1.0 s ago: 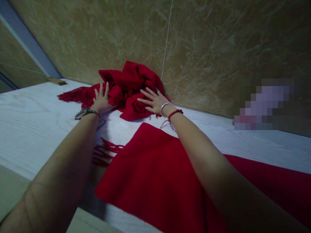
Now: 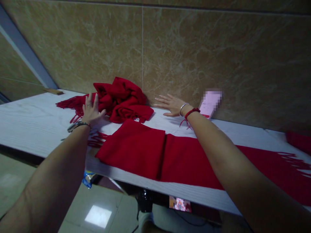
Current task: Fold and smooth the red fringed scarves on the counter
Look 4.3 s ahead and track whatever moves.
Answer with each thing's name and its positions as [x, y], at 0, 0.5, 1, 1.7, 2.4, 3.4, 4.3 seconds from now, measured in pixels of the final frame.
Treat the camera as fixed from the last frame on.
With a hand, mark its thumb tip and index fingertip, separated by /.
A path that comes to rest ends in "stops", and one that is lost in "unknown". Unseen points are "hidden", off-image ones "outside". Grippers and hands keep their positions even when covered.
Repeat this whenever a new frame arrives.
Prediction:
long folded red fringed scarf: [187, 162] [187, 162] [187, 162] [184, 159] [181, 158] stops
left hand: [108, 109]/[96, 94] [147, 109]/[148, 92] [156, 115]/[157, 102] [173, 141]/[174, 135] [172, 137]/[172, 132] [167, 133]/[164, 126] [154, 134]/[151, 126]
right hand: [163, 115]/[153, 106] [187, 129]/[177, 119] [195, 142]/[186, 130] [207, 153]/[200, 141] [264, 151]/[261, 144] [178, 151]/[175, 139] [158, 146]/[158, 134]

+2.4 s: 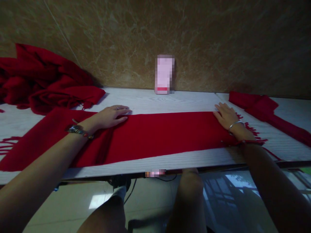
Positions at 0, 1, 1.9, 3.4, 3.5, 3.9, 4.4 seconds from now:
left hand: [127, 117]/[131, 113] [121, 114]/[122, 108] [101, 119]/[101, 111] [152, 122]/[150, 114] unknown
right hand: [211, 111]/[210, 107] [133, 130]/[132, 119] [108, 130]/[110, 118] [207, 114]/[205, 111] [213, 113]/[212, 111] [188, 116]/[186, 107] [197, 130]/[192, 121]

